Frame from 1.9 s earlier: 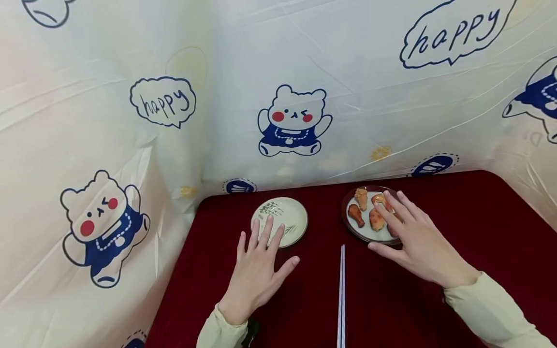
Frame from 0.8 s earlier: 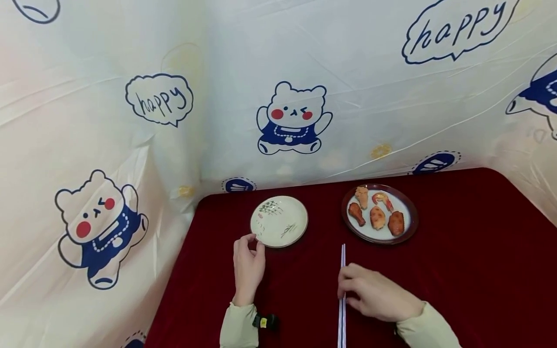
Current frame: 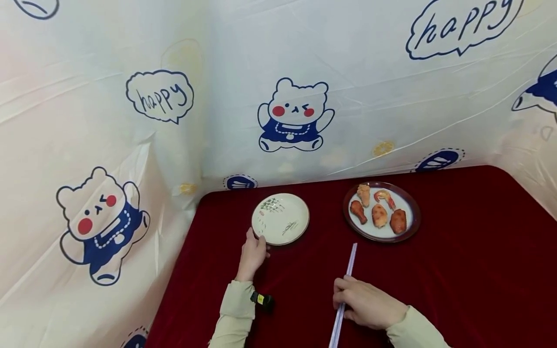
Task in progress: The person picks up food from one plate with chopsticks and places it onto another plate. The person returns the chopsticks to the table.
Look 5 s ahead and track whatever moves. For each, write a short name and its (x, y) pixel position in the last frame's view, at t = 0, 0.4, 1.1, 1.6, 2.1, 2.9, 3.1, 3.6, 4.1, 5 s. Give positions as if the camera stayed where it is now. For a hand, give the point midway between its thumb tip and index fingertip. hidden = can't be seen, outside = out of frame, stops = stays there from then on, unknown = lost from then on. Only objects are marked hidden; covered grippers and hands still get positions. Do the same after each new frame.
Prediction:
pair of lavender chopsticks: (344, 294) (350, 297) (349, 297) (337, 275) (364, 248) (366, 241) (369, 246) (368, 246) (375, 246) (397, 222)
right hand: (333, 316) (332, 316) (329, 316) (325, 281) (350, 249) (347, 242) (349, 246) (347, 248) (352, 247) (378, 213)

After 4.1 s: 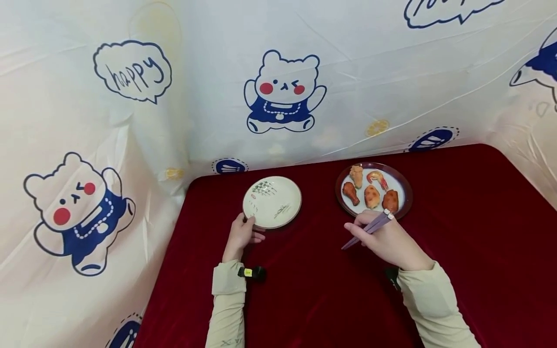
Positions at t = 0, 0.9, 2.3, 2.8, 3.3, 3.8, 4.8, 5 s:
pair of lavender chopsticks: (366, 231) (390, 206) (387, 208) (389, 209) (390, 209) (390, 209) (382, 205) (377, 204)
reddish-brown chicken drumstick: (350, 192) (350, 192) (349, 191) (350, 191) (350, 190) (349, 189) (337, 183) (330, 182)
right hand: (344, 233) (371, 197) (368, 199) (368, 199) (370, 198) (369, 198) (361, 196) (355, 196)

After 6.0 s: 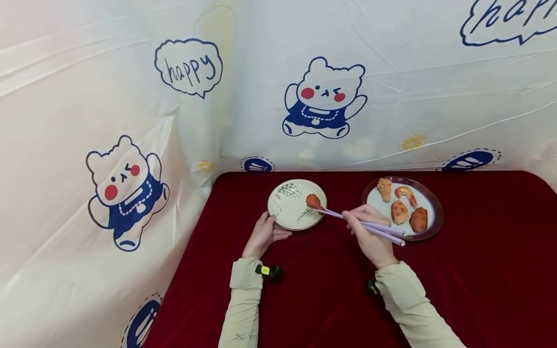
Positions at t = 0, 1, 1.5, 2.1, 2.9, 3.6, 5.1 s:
pair of lavender chopsticks: (359, 223) (333, 228) (324, 227) (319, 224) (319, 224) (321, 222) (443, 212)
reddish-brown chicken drumstick: (314, 202) (294, 213) (289, 216) stops
right hand: (336, 217) (310, 226) (301, 226) (296, 223) (295, 221) (302, 220) (422, 195)

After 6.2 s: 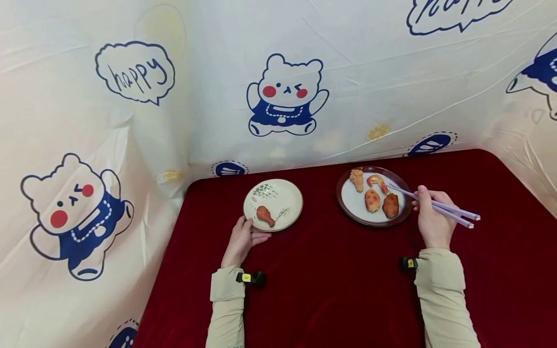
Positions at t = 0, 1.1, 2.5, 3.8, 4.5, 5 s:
pair of lavender chopsticks: (430, 202) (415, 203) (413, 204) (416, 204) (419, 202) (420, 201)
curled orange shrimp: (377, 181) (377, 181) (376, 181) (378, 178) (379, 171) (376, 166)
right hand: (411, 188) (400, 192) (398, 193) (400, 190) (402, 187) (401, 184)

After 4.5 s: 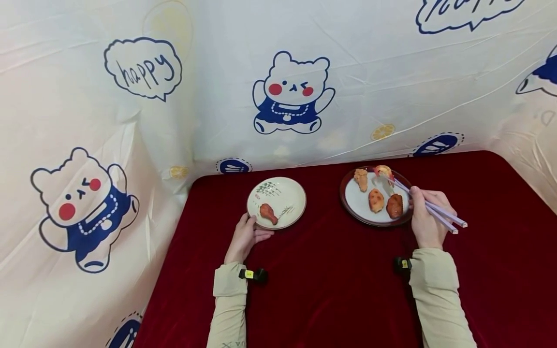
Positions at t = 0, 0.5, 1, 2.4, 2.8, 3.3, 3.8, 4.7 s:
pair of lavender chopsticks: (425, 203) (425, 202) (417, 200) (369, 210) (351, 215) (342, 216) (329, 220) (325, 221)
curled orange shrimp: (384, 171) (381, 165) (369, 161) (320, 178) (303, 185) (293, 187) (284, 195) (282, 205)
right hand: (407, 188) (407, 185) (398, 183) (345, 199) (328, 207) (317, 209) (306, 214) (301, 217)

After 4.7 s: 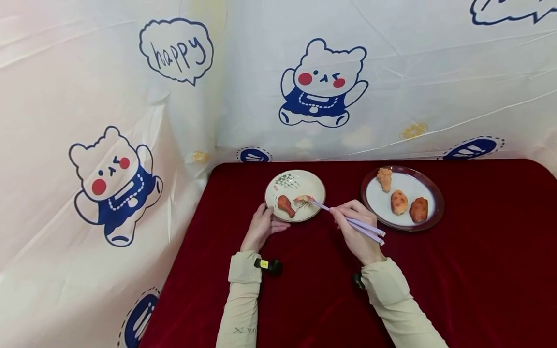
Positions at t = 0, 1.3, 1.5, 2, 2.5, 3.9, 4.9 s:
pair of lavender chopsticks: (347, 219) (344, 222) (345, 222) (347, 222) (355, 218) (413, 204) (430, 197)
right hand: (323, 213) (321, 219) (322, 218) (323, 218) (331, 211) (391, 190) (410, 184)

